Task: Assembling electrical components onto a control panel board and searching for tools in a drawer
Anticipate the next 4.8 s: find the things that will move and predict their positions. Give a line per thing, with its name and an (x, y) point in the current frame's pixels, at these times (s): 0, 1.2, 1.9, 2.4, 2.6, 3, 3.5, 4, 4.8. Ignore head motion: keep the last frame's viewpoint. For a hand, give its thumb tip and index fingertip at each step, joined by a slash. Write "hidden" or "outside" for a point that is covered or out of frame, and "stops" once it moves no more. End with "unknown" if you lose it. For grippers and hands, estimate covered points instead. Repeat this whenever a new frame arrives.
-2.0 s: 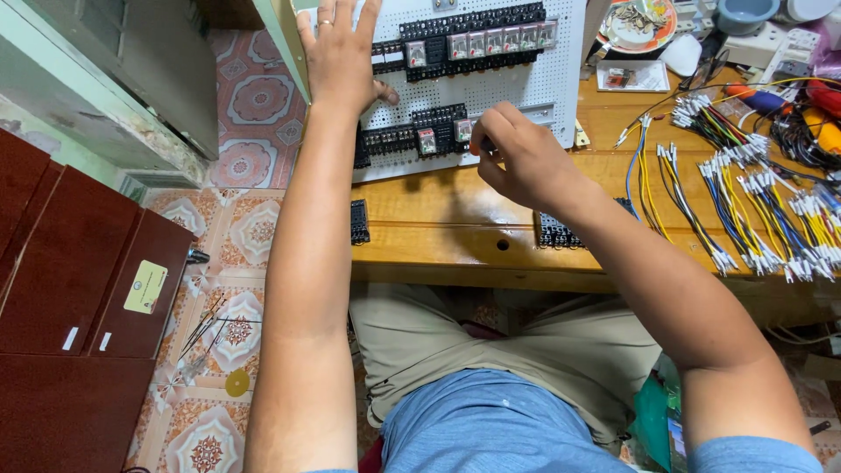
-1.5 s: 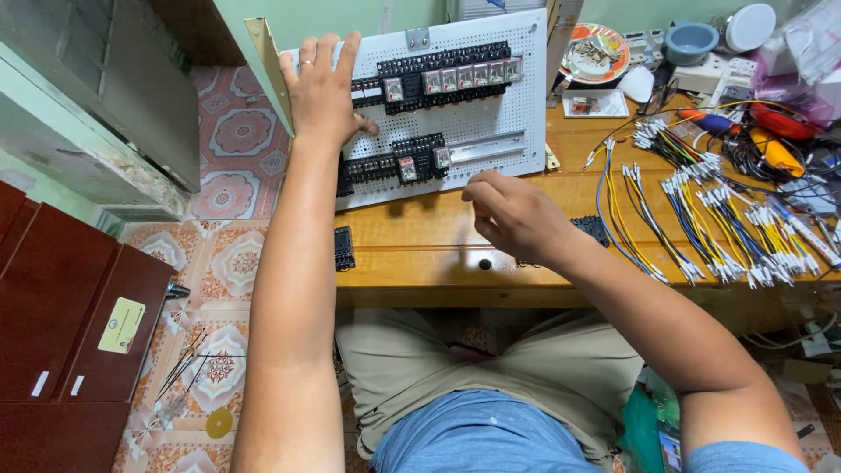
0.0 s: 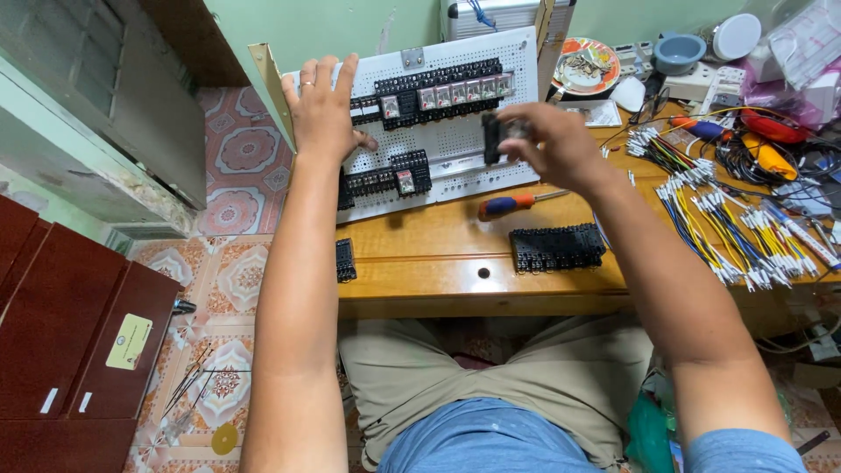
clear relay on black socket: (502, 137) (514, 83) stops
block of black relay sockets: (528, 250) (528, 250) (528, 250) (523, 248) (501, 217) (441, 155) (441, 169) (436, 168) (448, 165)
left hand: (376, 147)/(352, 57) (375, 145)/(349, 57) (373, 142)/(349, 56) (375, 142)/(351, 54) (376, 144)/(352, 55) (372, 141)/(350, 58) (371, 143)/(351, 56) (372, 125)/(346, 46) (448, 189)/(446, 153)
right hand: (505, 146)/(502, 117) (507, 106)/(504, 56) (522, 215)/(520, 187) (524, 264)/(520, 230) (507, 235)/(502, 196) (441, 173)/(441, 136) (441, 185)/(436, 155) (441, 181)/(437, 161) (547, 272)/(548, 227)

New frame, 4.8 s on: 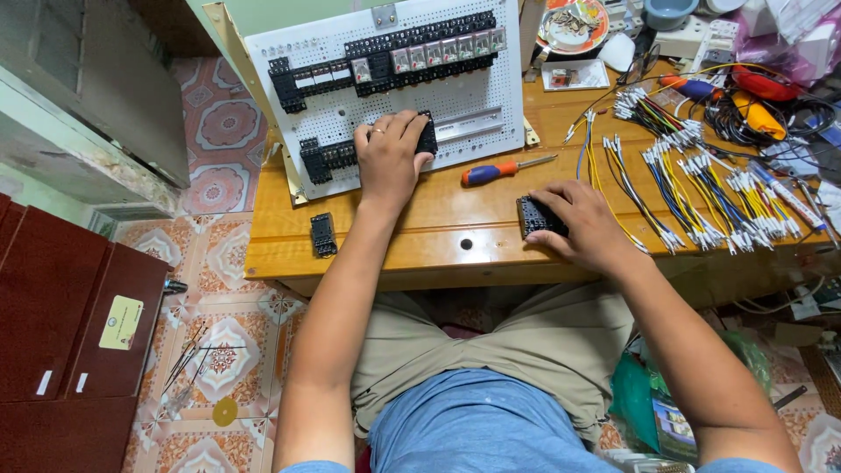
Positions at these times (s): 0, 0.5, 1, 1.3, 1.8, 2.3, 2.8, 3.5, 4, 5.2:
block of black relay sockets: (537, 218) (517, 216) (516, 213) (479, 150) (447, 124) (442, 125) (441, 127) (449, 127) stops
block of black relay sockets: (524, 208) (524, 208) (524, 208) (524, 208) (524, 208) (524, 208) (524, 208) (549, 213) (504, 117) (480, 125)
left hand: (427, 156)/(423, 119) (426, 155)/(422, 117) (424, 154)/(421, 116) (424, 153)/(420, 115) (423, 156)/(422, 112) (435, 141)/(432, 104) (441, 143)/(428, 116) (449, 140)/(430, 108) (450, 139)/(431, 108) (469, 151)/(450, 105)
right hand: (528, 239)/(529, 194) (506, 234)/(504, 193) (517, 227)/(512, 192) (479, 169)/(477, 126) (446, 142)/(442, 109) (453, 117)/(453, 120) (455, 135)/(452, 121) (539, 237)/(535, 194) (494, 144)/(490, 101) (480, 137)/(471, 116)

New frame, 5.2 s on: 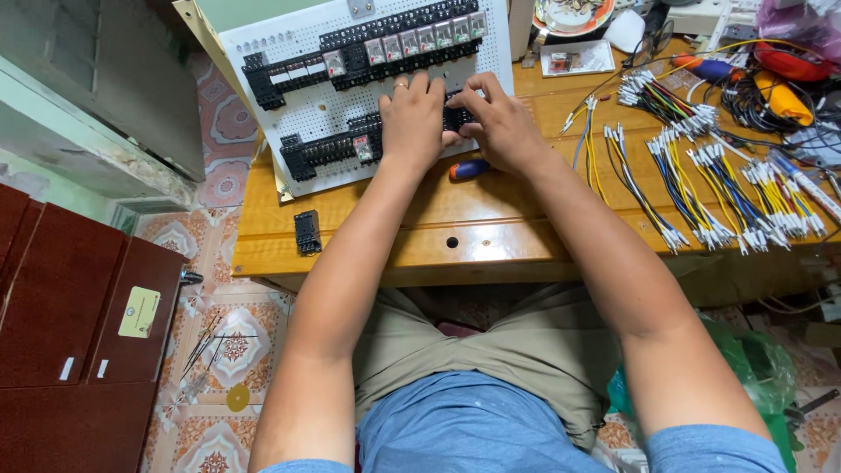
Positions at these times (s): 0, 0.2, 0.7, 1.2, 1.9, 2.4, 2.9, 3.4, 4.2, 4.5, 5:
wooden drawer: hidden hidden hidden hidden (465, 279) (488, 286) (495, 328) (464, 327) stops
plastic bag with pink round part: hidden hidden hidden hidden hidden hidden (389, 310) (389, 310) (403, 355) stops
left hand: (459, 142)/(436, 94) (458, 141)/(436, 91) (466, 125)/(438, 93) (460, 128)/(445, 86) (434, 295)/(445, 297) (449, 314)/(438, 315) (401, 399)/(418, 401) (354, 376)/(353, 356) (387, 385)/(389, 381) (388, 393)/(399, 376) (385, 393)/(396, 386)
right hand: (466, 127)/(455, 105) (468, 126)/(453, 102) (471, 128)/(470, 88) (532, 73)/(535, 49) (499, 309)/(502, 313) (558, 330)/(556, 321) (538, 345)/(544, 340) (529, 346)/(544, 361) (531, 373)/(551, 390) (532, 366)/(551, 387) (534, 364)/(553, 387)

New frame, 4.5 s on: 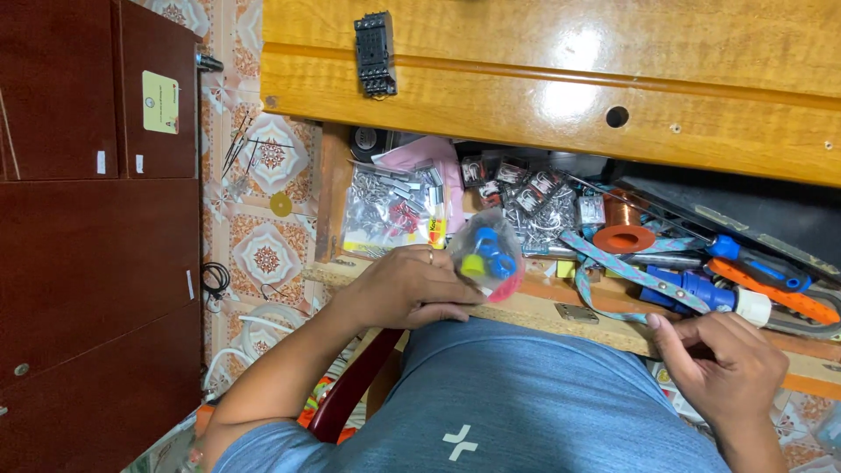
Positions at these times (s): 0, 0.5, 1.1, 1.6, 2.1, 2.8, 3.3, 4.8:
plastic bag with pink round part: (485, 258) (488, 259) (485, 230) (485, 230) (485, 230) (485, 230) (484, 231) (460, 190)
clear bag of metal parts with yellow label: (394, 208) (394, 208) (398, 206) (391, 204) (403, 215) (402, 205) (377, 201) (377, 201)
left hand: (466, 318)/(482, 299) (464, 318)/(477, 310) (423, 226)/(428, 185) (419, 251)/(424, 215) (374, 222)/(393, 187) (402, 250)/(410, 233) (462, 279)/(470, 218) (419, 176)/(432, 174)
right hand: (652, 311)/(670, 342) (656, 309)/(673, 344) (665, 303)/(679, 339) (667, 308)/(680, 342) (665, 304)/(677, 345) (666, 305)/(680, 342) (668, 312)/(682, 349) (670, 312)/(682, 340)

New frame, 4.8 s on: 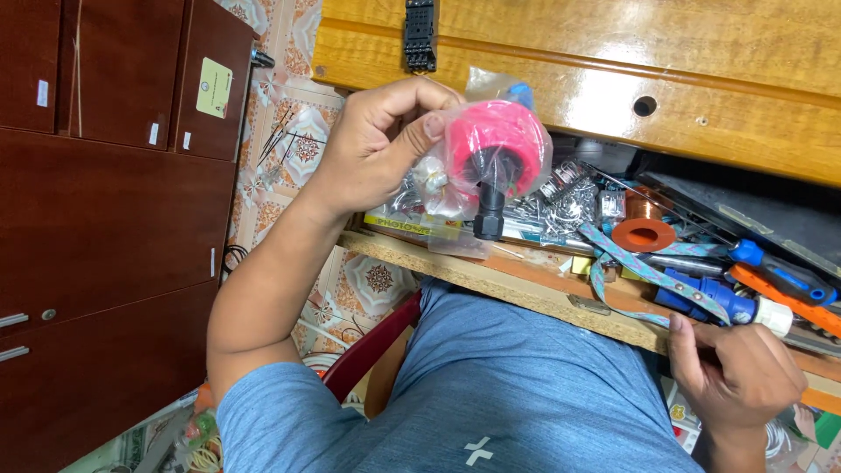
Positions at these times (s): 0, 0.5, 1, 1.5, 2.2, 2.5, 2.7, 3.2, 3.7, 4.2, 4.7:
plastic bag with pink round part: (482, 158) (493, 168) (505, 228) (519, 236) (513, 235) (508, 234) (509, 232) (510, 235) (510, 236) (514, 237) (515, 244)
flat black case: (749, 208) (749, 208) (749, 208) (749, 208) (765, 212) (756, 197) (775, 204) (778, 203) (782, 196) (780, 195) (774, 205)
left hand: (447, 118)/(458, 125) (467, 136)/(474, 140) (504, 204)/(511, 206) (531, 234)/(533, 232) (516, 269)/(521, 233) (510, 269)/(517, 233) (507, 267)/(514, 232) (507, 270)/(514, 233) (511, 269)/(518, 237) stops
right hand: (680, 310)/(690, 340) (680, 310)/(688, 341) (687, 315)/(696, 338) (705, 321)/(706, 340) outside (836, 296)/outside outside outside outside outside outside

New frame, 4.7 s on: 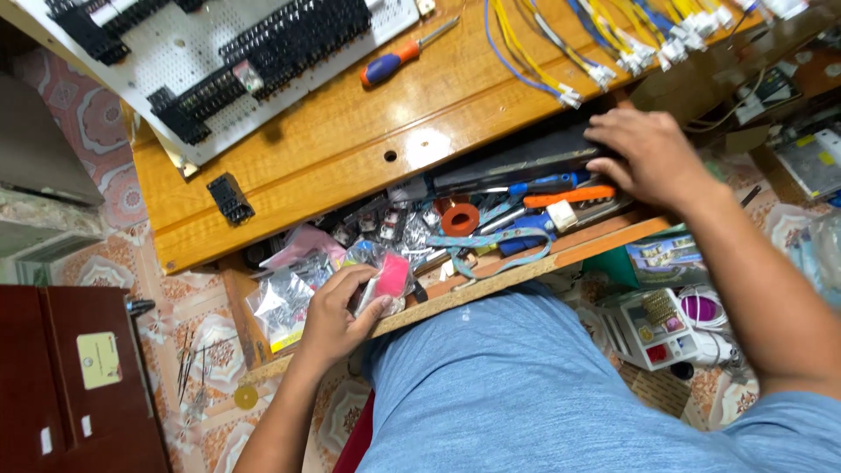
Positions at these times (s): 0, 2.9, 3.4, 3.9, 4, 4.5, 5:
single black relay socket: (230, 198) (230, 198) (230, 198) (230, 198) (230, 198) (244, 204) (235, 177)
plastic bag with pink round part: (384, 280) hidden hidden (377, 241) stops
right hand: (592, 166)/(586, 131) (587, 127)/(582, 126) (588, 134)/(585, 130) (590, 138)/(584, 134) stops

